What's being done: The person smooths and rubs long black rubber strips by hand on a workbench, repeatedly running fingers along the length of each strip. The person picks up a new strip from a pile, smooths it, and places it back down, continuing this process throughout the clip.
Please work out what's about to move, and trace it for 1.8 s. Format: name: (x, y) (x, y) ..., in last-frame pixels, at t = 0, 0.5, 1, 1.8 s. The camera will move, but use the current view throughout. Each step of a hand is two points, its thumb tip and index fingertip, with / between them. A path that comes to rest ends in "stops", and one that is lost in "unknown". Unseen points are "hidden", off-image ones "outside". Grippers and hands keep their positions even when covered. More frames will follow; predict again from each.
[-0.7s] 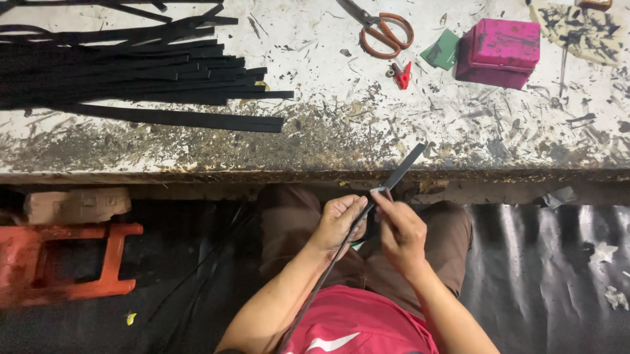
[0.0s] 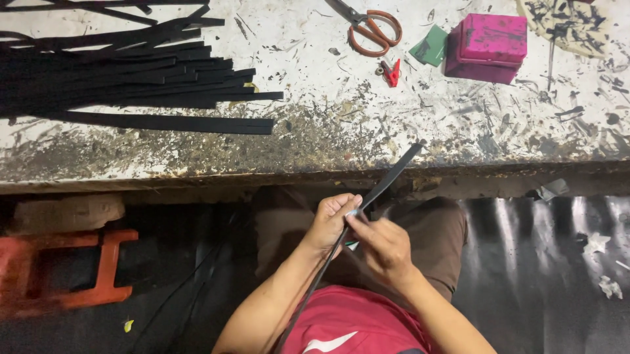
long black rubber strip: (341, 239) (333, 254) stops
small grey sandpaper piece: (352, 213) (332, 245) (341, 231) (335, 241)
right hand: (364, 228)/(354, 215) (351, 255)/(337, 244) (360, 247)/(343, 235) (358, 256)/(339, 246)

